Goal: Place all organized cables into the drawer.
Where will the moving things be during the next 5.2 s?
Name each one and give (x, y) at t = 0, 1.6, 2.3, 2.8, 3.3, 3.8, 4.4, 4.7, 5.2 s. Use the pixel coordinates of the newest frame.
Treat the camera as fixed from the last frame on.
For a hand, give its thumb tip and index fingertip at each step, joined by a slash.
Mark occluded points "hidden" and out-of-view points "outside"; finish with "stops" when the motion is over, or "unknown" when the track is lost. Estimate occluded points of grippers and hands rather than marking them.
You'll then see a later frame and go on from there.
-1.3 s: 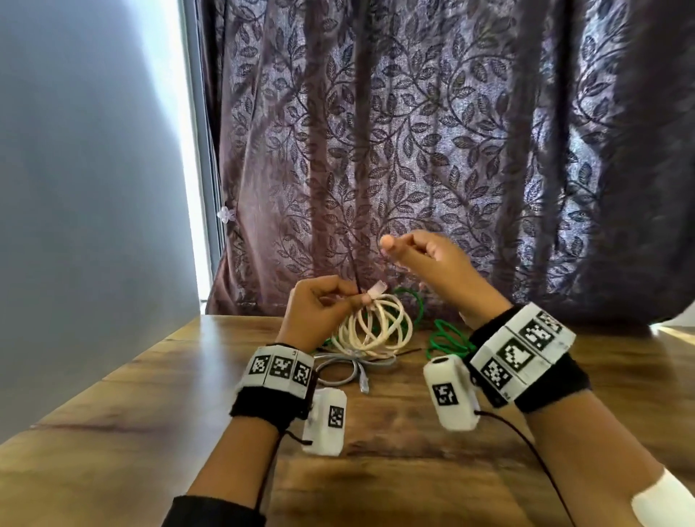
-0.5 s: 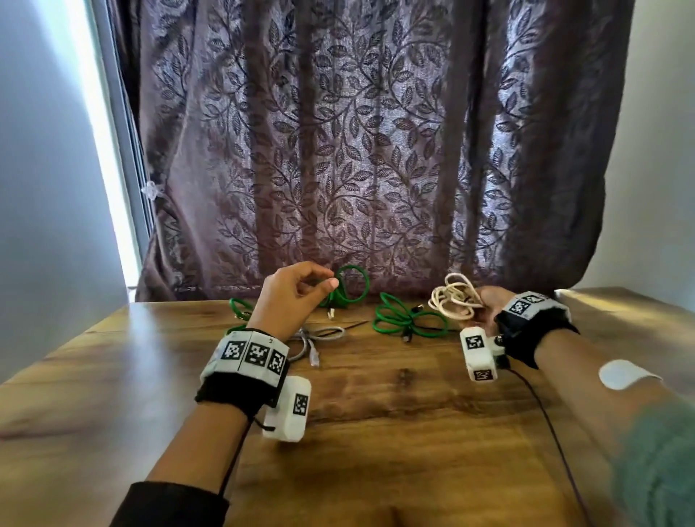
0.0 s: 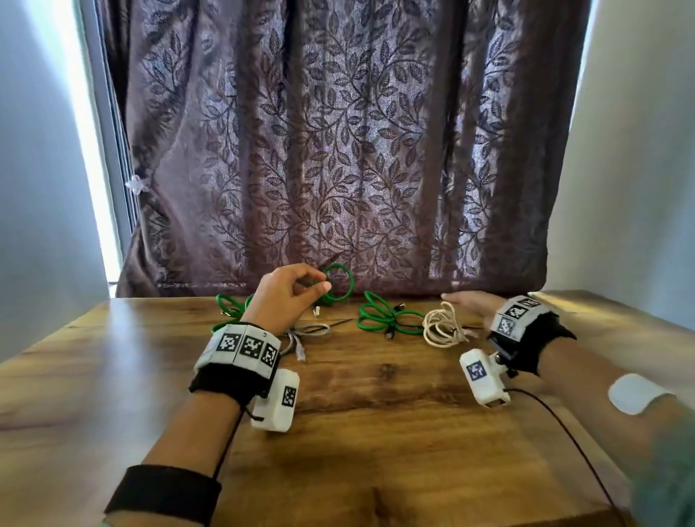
white coiled cable: (444, 326) (444, 326) (444, 326) (444, 326) (444, 326) (444, 326) (444, 326) (420, 312) (429, 309)
left hand: (327, 283)/(325, 281) outside outside outside outside outside (306, 305)/(294, 292) (354, 299)/(351, 271) (401, 299)/(380, 294)
right hand: (439, 298)/(443, 308) outside outside outside outside outside (402, 295)/(426, 282) (413, 315)/(424, 289) (426, 295)/(447, 265)

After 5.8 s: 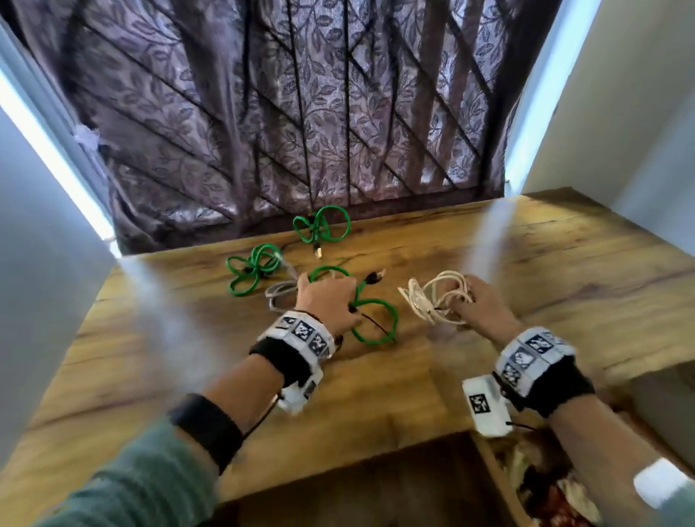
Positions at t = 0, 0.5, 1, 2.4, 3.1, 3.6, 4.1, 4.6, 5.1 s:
white coiled cable: (437, 299) (425, 490) (422, 472) (453, 514) stops
green coiled cable: (359, 305) outside (384, 489) outside stops
green coiled cable: (320, 226) (320, 226) (320, 226) (320, 226) (313, 234) (392, 374) outside outside outside
grey coiled cable: (281, 291) (281, 291) (281, 291) (281, 291) (304, 295) (254, 460) outside outside outside
left hand: (363, 314)/(350, 303) outside (367, 522)/(376, 488) (312, 330)/(305, 299) (297, 302)/(289, 285) (247, 464)/(234, 460) outside outside (238, 480)/(223, 480)
right hand: (448, 303)/(445, 289) (433, 498)/(428, 481) (430, 492)/(439, 466) (372, 321)/(379, 285) (326, 227)/(330, 225) (417, 332)/(413, 352) outside outside/(309, 522) (303, 476)/(299, 463)

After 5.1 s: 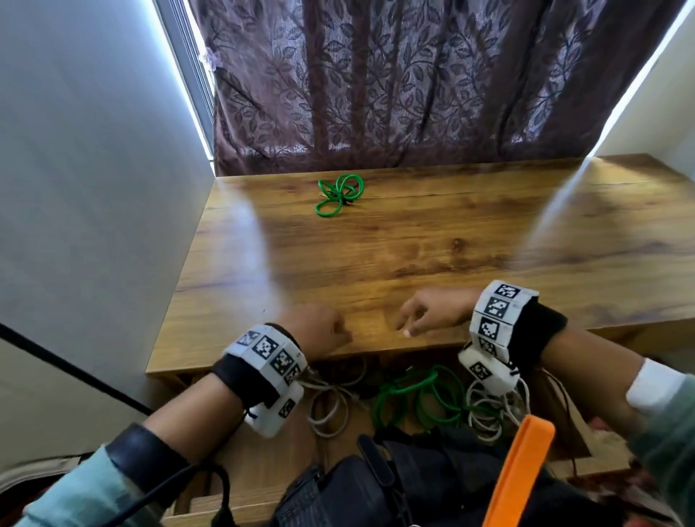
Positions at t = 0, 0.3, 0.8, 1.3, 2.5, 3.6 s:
green coiled cable: (340, 195) (340, 195) (340, 195) (344, 208) (261, 409) hidden
wooden desk drawer: (369, 426) (369, 426) (369, 426) (369, 426) (369, 426) (375, 380)
left hand: (352, 333)/(336, 335) (350, 274)/(335, 279) (344, 214)/(333, 201) (340, 234)/(325, 211) (256, 402)/(270, 389) (279, 425)/(263, 333)
right hand: (404, 336)/(395, 332) (422, 394)/(394, 382) (367, 216)/(359, 186) (354, 204)/(352, 204) (408, 457)/(396, 428) (412, 410)/(398, 324)

